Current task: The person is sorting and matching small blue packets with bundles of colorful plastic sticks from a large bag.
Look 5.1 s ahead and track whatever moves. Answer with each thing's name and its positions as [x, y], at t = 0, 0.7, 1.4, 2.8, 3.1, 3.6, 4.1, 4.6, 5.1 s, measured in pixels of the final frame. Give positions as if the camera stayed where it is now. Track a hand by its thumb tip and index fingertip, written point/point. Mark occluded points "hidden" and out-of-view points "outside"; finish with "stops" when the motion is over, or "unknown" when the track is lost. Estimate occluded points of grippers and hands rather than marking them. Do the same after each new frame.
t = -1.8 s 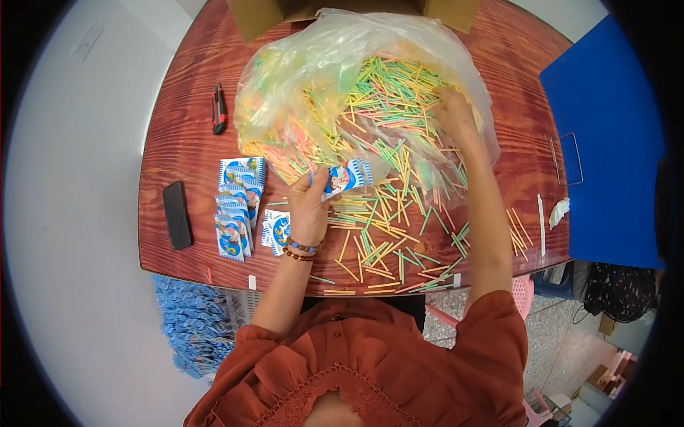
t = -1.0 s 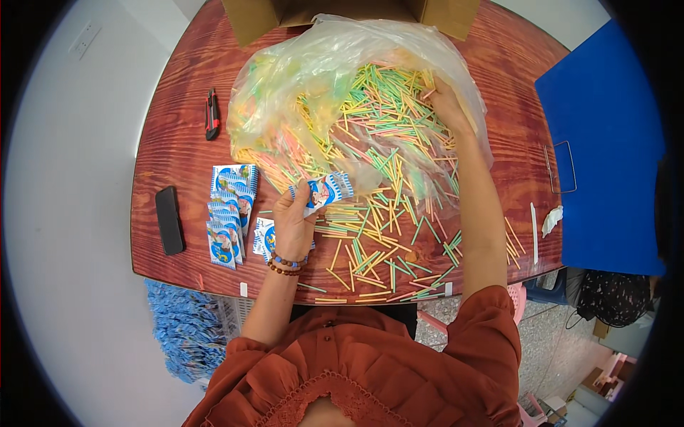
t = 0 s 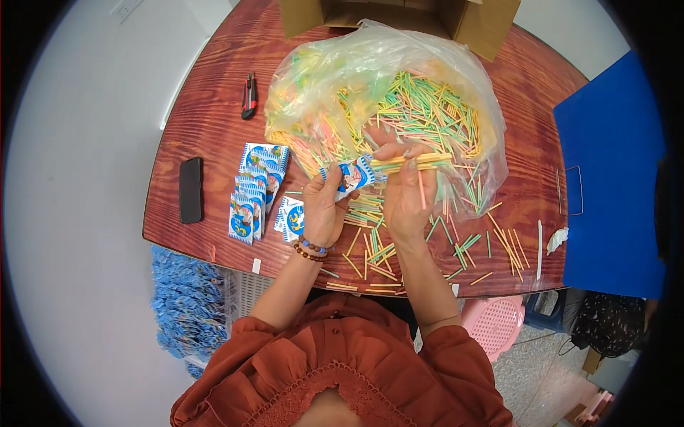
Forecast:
blue and white packet: [349, 176] [373, 140] [316, 138] [244, 218] stops
blue and white packet: [297, 219] [297, 219] [297, 219] [302, 228] [300, 216] [335, 190] [347, 184] [338, 184] [338, 184]
bundle of colorful sticks: [413, 162] [390, 124] hidden hidden hidden hidden hidden hidden hidden
left hand: [334, 166]/[348, 167] [355, 135]/[369, 130] [302, 151]/[307, 140] [230, 223]/[226, 217] [284, 215]/[273, 201] [325, 184]/[329, 183] [327, 177]/[334, 176] [319, 179]/[327, 178] [318, 180]/[327, 180]
right hand: [413, 160]/[404, 153] [424, 115]/[403, 93] [342, 132]/[340, 128] [320, 210]/[330, 201] [329, 200]/[331, 194] [352, 185]/[351, 189] [440, 113]/[447, 114] [437, 117]/[440, 113] [443, 106]/[439, 101]

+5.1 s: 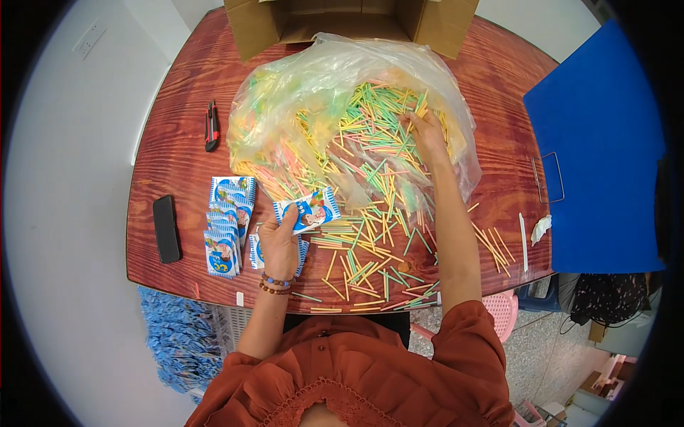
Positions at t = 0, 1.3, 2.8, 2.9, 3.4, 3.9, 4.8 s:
blue and white packet: [308, 210] [322, 208] [224, 253] [223, 255] [213, 260] [210, 268] [210, 268]
blue and white packet: [262, 251] [262, 251] [262, 251] [262, 251] [261, 258] [301, 244] [322, 220]
bundle of colorful sticks: [418, 111] [380, 172] hidden hidden hidden hidden hidden
left hand: [288, 208]/[297, 206] [299, 199]/[311, 203] [219, 260]/[218, 261] [217, 262]/[212, 263] [212, 262]/[201, 257] [310, 214]/[310, 213] [320, 201]/[322, 198]
right hand: [409, 113]/[405, 108] [365, 169]/[365, 166] [238, 236]/[239, 224] [264, 226]/[267, 212] [303, 221]/[304, 216] [328, 212]/[327, 212] [344, 196]/[339, 196]

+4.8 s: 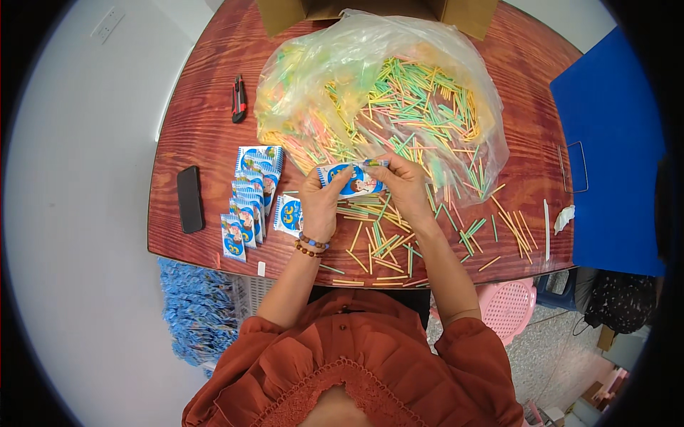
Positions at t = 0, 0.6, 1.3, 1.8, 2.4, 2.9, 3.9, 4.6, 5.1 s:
blue and white packet: [352, 179] [346, 178] [338, 180] [338, 180] [334, 177] [344, 183] [315, 165] [263, 199] [238, 236]
bundle of colorful sticks: hidden hidden hidden [437, 83] [447, 88] [408, 161] [334, 154] hidden hidden
left hand: [348, 170]/[350, 167] [325, 171]/[334, 172] [315, 173]/[325, 177] [318, 173]/[328, 175] [315, 171]/[328, 174] [319, 174]/[332, 175] [296, 165]/[307, 148] [261, 207]/[262, 196] [233, 242]/[225, 241]
right hand: [372, 165]/[367, 166] [431, 91]/[430, 90] [423, 81]/[426, 74] [429, 85]/[424, 83] [441, 83]/[431, 82] [420, 154]/[403, 138] [329, 134]/[318, 101] [275, 194]/[270, 193] [281, 214]/[283, 199]

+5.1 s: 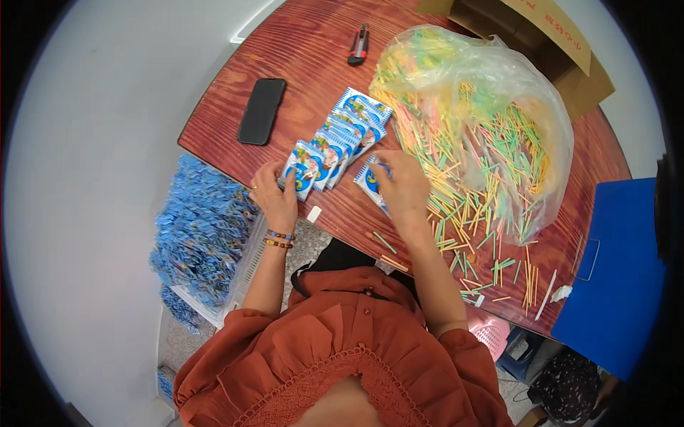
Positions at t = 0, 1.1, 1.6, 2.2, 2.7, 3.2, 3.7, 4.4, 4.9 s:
blue and white packet: [375, 181] [425, 184] [434, 182] [435, 184] [433, 186] [426, 175] [425, 174] [427, 176] [431, 173]
left hand: [292, 173]/[283, 168] [423, 171]/[424, 171] [437, 169]/[440, 169] [438, 174]/[441, 176] [428, 168]/[427, 181] [418, 157]/[426, 165] [417, 158]/[425, 165] [419, 160]/[427, 165] [423, 158]/[432, 163]
right hand: [368, 170]/[378, 158] [443, 182]/[440, 181] [455, 180]/[448, 182] [449, 184]/[445, 185] [465, 185]/[459, 188] [497, 153]/[499, 143] [510, 142]/[512, 133] [517, 142]/[510, 138] [534, 144]/[525, 134]

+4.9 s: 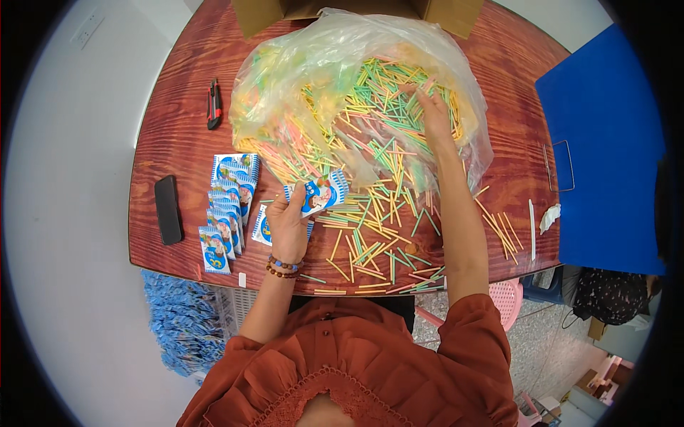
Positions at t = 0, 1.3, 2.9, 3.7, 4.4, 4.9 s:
blue and white packet: [317, 193] [309, 196] [225, 233] [224, 249] hidden hidden
stack of filled blue packets: [222, 222] [222, 222] [221, 222] [220, 240] [220, 243] [195, 327]
bundle of colorful sticks: [422, 94] [358, 178] hidden hidden hidden hidden
left hand: [297, 187]/[309, 186] [284, 191]/[300, 189] [258, 241]/[199, 231] [262, 253]/[198, 231] [243, 245]/[212, 235] [213, 319]/[182, 323]
right hand: [424, 90]/[410, 86] [370, 167]/[354, 154] [229, 215]/[234, 200] [218, 231]/[217, 218] [226, 265]/[221, 231] [202, 333]/[190, 316]

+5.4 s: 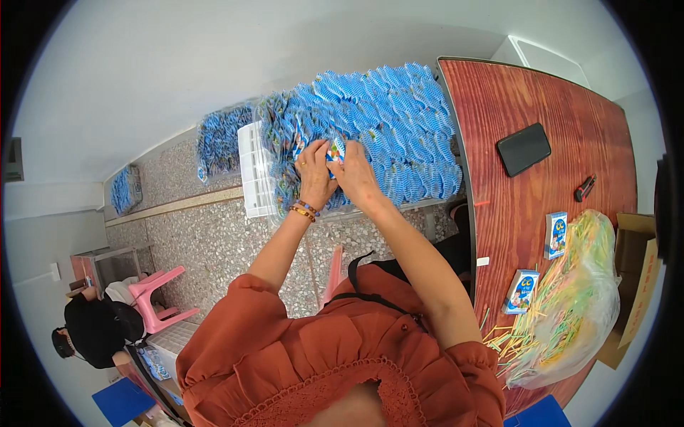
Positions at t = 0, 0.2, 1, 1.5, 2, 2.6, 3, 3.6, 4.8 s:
blue and white packet: [522, 291] [522, 291] [522, 291] [522, 291] [522, 291] [522, 291] [522, 291] [520, 289] [516, 325]
left hand: [341, 170]/[329, 144] [342, 164]/[325, 139] [326, 167]/[318, 155] [328, 172]/[316, 167] [326, 174]/[312, 172] [324, 171]/[317, 169] [317, 177]/[310, 178] [335, 173]/[325, 178] [520, 314]/[523, 313]
right hand: [333, 162]/[346, 144] [339, 160]/[350, 139] [351, 164]/[353, 149] [350, 175]/[344, 173] [361, 177]/[350, 172] [340, 176]/[332, 166] [428, 213]/[427, 197] [514, 299]/[521, 306] [514, 330]/[512, 329]

